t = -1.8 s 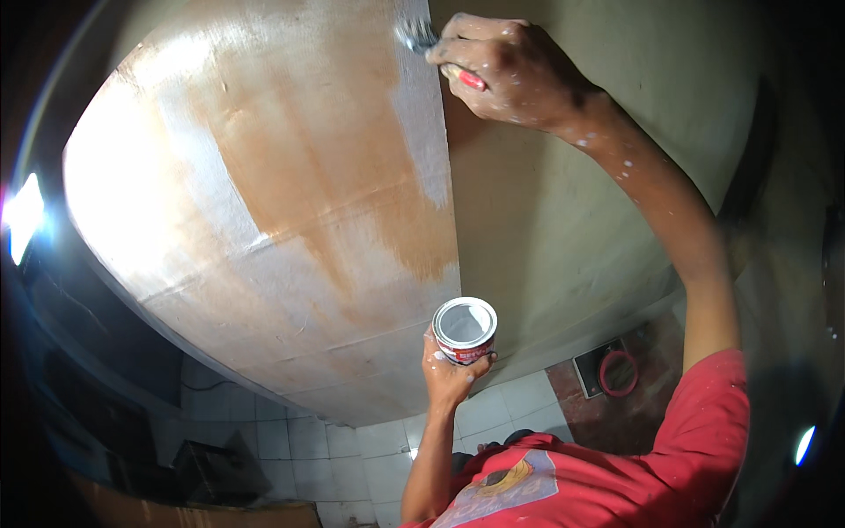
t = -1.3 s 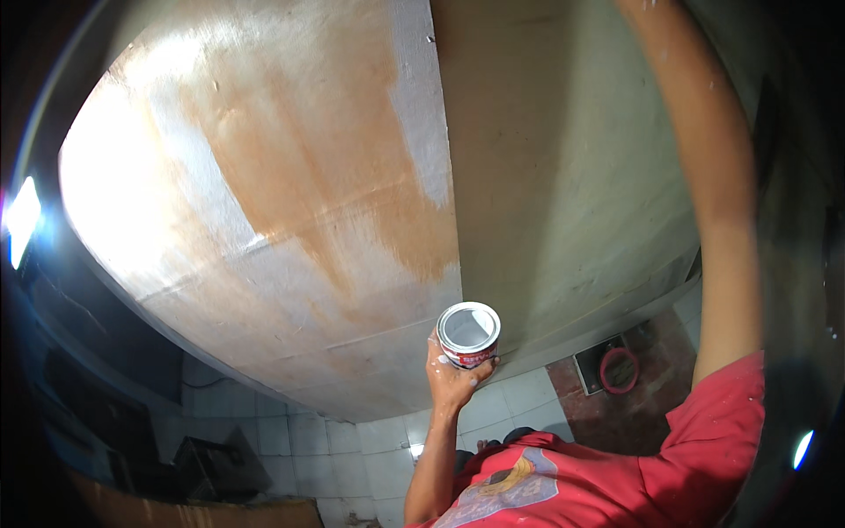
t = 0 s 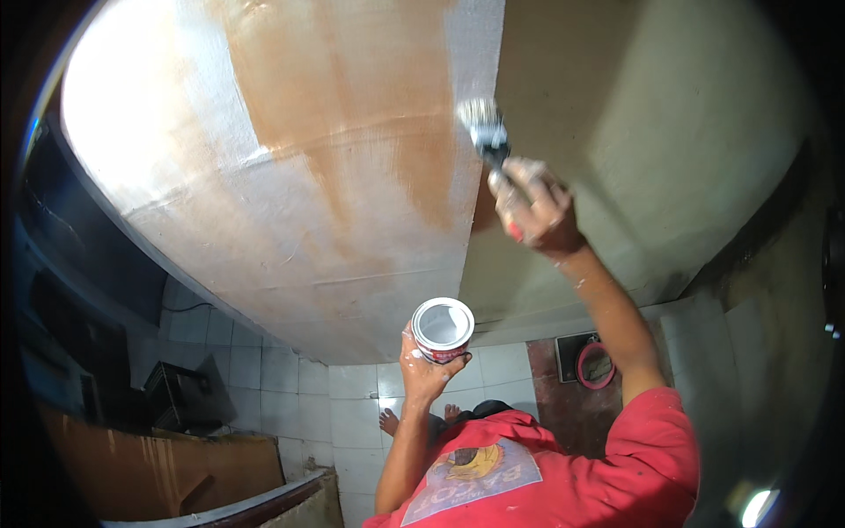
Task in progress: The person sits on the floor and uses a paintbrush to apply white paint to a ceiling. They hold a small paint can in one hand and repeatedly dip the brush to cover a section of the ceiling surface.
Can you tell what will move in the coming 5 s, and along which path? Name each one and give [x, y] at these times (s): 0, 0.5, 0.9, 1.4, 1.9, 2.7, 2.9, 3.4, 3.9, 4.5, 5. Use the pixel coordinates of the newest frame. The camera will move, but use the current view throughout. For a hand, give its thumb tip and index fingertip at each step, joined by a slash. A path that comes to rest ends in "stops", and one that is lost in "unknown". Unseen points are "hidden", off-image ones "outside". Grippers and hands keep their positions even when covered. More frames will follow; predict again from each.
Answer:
small paint can: [442, 330] [443, 328] [439, 330] [425, 339] [438, 338] [434, 347] [436, 347] [444, 349] [444, 344] [453, 333] [463, 319]
paintbrush with red-tipped handle: [495, 161] [488, 205] [480, 234] [506, 169] [466, 270] [493, 282] [479, 333] [456, 342] [457, 347] [496, 333] [514, 330]
left hand: [468, 356]/[426, 319] [469, 355]/[428, 317] [465, 355]/[423, 320] [452, 360]/[410, 332] [462, 360]/[421, 328] [454, 369]/[411, 333] [454, 367]/[414, 329] [462, 375]/[422, 328] [460, 370]/[421, 326] [465, 360]/[431, 311] [480, 352]/[444, 298]
right hand: [504, 195]/[495, 180] [497, 217]/[490, 208] [483, 255]/[474, 243] [511, 191]/[499, 176] [474, 279]/[463, 272] [493, 295]/[495, 282] [474, 337]/[479, 323] [448, 347]/[452, 338] [455, 356]/[451, 344] [501, 331]/[504, 326] [519, 339]/[528, 327]

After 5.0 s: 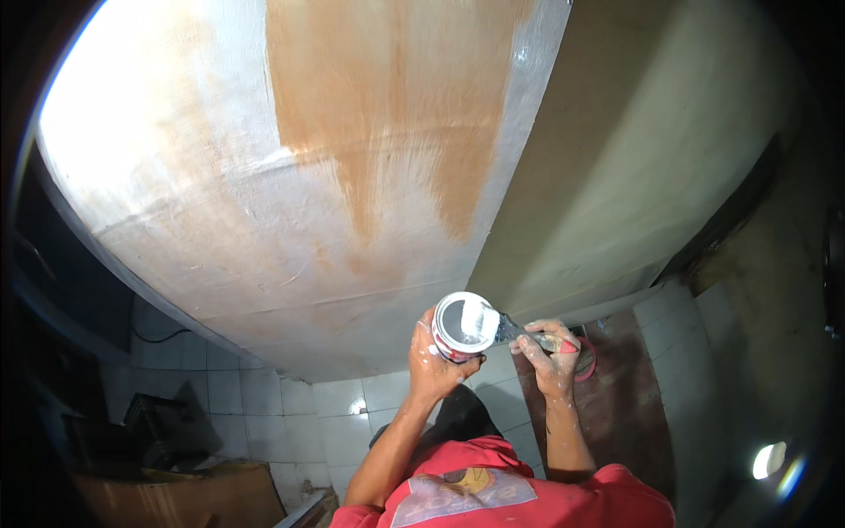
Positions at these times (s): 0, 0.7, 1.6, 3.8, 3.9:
small paint can: [463, 327] [486, 283] [466, 297] [474, 303] [476, 302]
paintbrush with red-tipped handle: [516, 331] [621, 135] [496, 265] [487, 184] [483, 206]
left hand: [482, 358]/[443, 308] [509, 318]/[457, 266] [489, 328]/[441, 284] [493, 334]/[450, 289] [496, 334]/[452, 288]
right hand: [522, 339]/[528, 327] [614, 173]/[620, 160] [506, 297]/[491, 280] [506, 214]/[489, 199] [495, 235]/[480, 222]

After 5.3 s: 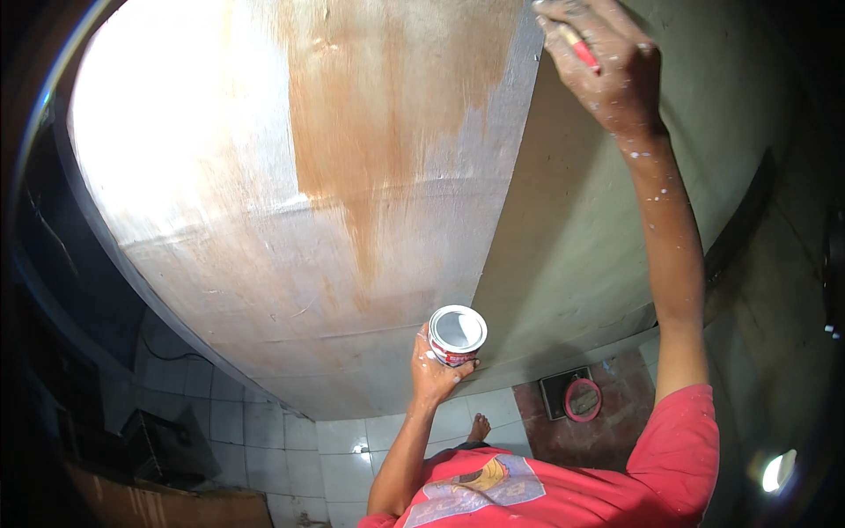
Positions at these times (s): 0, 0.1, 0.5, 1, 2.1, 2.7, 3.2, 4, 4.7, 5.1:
small paint can: [457, 334] [461, 333] [455, 333] [459, 332] [456, 333] [444, 348] [444, 359] [441, 352] stops
paintbrush with red-tipped handle: [554, 21] [521, 66] [530, 61] [530, 103] [531, 44] [489, 325] [457, 349] [460, 342] [478, 329] [488, 322]
left hand: [478, 361]/[437, 321] [483, 361]/[441, 321] [477, 361]/[438, 321] [481, 360]/[441, 319] [477, 360]/[436, 323] [462, 372]/[422, 333] [460, 384]/[422, 341] [459, 378]/[420, 337] stops
right hand: [549, 38]/[541, 19] [530, 96]/[518, 77] [543, 63]/[534, 49] [539, 128]/[529, 112] [537, 70]/[527, 54] [486, 334]/[492, 318] [450, 358]/[451, 345] [462, 347]/[455, 337] [482, 324]/[481, 323] [492, 318]/[492, 318]

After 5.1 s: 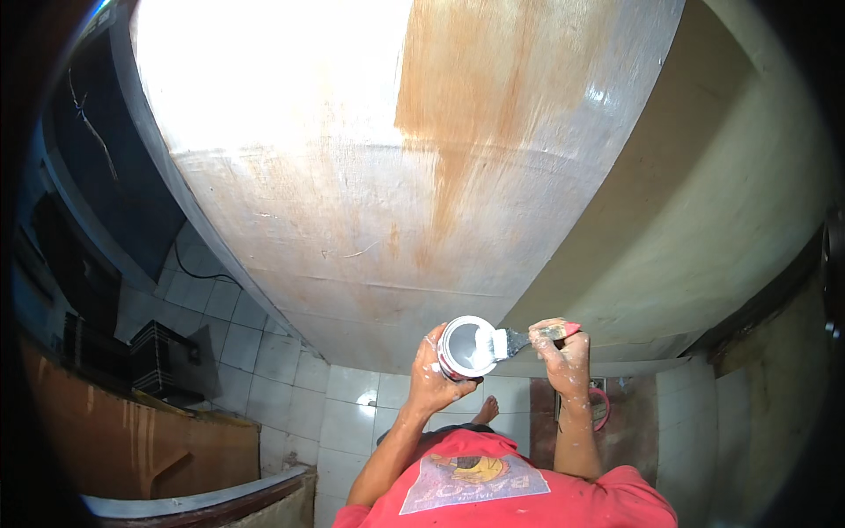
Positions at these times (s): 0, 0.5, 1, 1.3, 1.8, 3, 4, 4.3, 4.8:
small paint can: [467, 348] [472, 346] [474, 328] [477, 323] [461, 333] [464, 335] [453, 338] stops
paintbrush with red-tipped handle: [526, 338] [535, 336] [569, 293] [556, 191] [507, 209] [481, 240] [462, 258] [481, 214] [480, 204]
left hand: [478, 381]/[448, 327] [478, 377]/[449, 324] [489, 362]/[448, 307] [498, 360]/[453, 305] [481, 363]/[436, 316] [480, 365]/[439, 321] [469, 367]/[429, 325] stops
right hand: [532, 335]/[532, 335] [553, 327]/[550, 323] [581, 297]/[590, 289] [558, 202]/[568, 190] [517, 216]/[522, 206] [489, 264]/[478, 247] [471, 273]/[461, 257] [480, 245]/[468, 221] [482, 232]/[467, 211]

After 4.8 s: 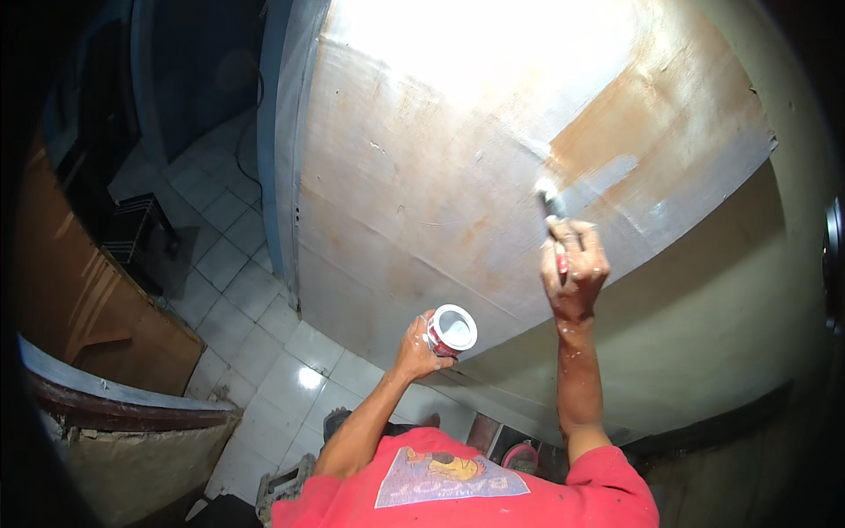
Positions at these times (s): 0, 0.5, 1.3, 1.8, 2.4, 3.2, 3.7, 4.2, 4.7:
small paint can: [450, 331] [453, 331] [446, 331] [434, 331] [424, 329] [435, 327] [444, 332] [447, 333] [451, 332]
paintbrush with red-tipped handle: [556, 222] [468, 259] [546, 242] [471, 306] [454, 283] [519, 276] [578, 225] [662, 168] [548, 283]
left hand: [454, 361]/[434, 311] [457, 361]/[440, 310] [453, 362]/[433, 313] [442, 361]/[424, 316] [437, 360]/[416, 316] [444, 359]/[425, 309] [451, 366]/[436, 313] [453, 367]/[439, 313] [455, 367]/[442, 308]
right hand: [547, 243]/[546, 222] [466, 275]/[464, 262] [547, 259]/[544, 239] [467, 317]/[466, 305] [443, 302]/[444, 290] [514, 291]/[510, 278] [568, 248]/[569, 229] [660, 183]/[659, 164] [541, 298]/[545, 284]

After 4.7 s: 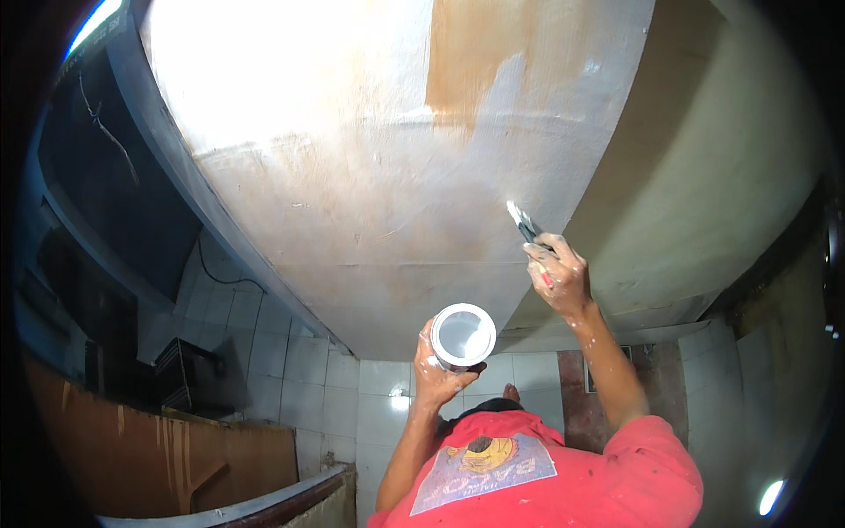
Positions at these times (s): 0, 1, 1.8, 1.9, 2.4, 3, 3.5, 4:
paintbrush with red-tipped handle: [532, 242] [477, 341] [480, 346] [483, 346] [509, 335] [521, 327] [494, 340] [526, 326]
right hand: [533, 260]/[528, 246] [470, 348]/[477, 339] [473, 354]/[474, 339] [477, 355]/[478, 340] [503, 344]/[507, 330] [520, 330]/[526, 322] [495, 338]/[499, 332] [550, 317]/[547, 316]

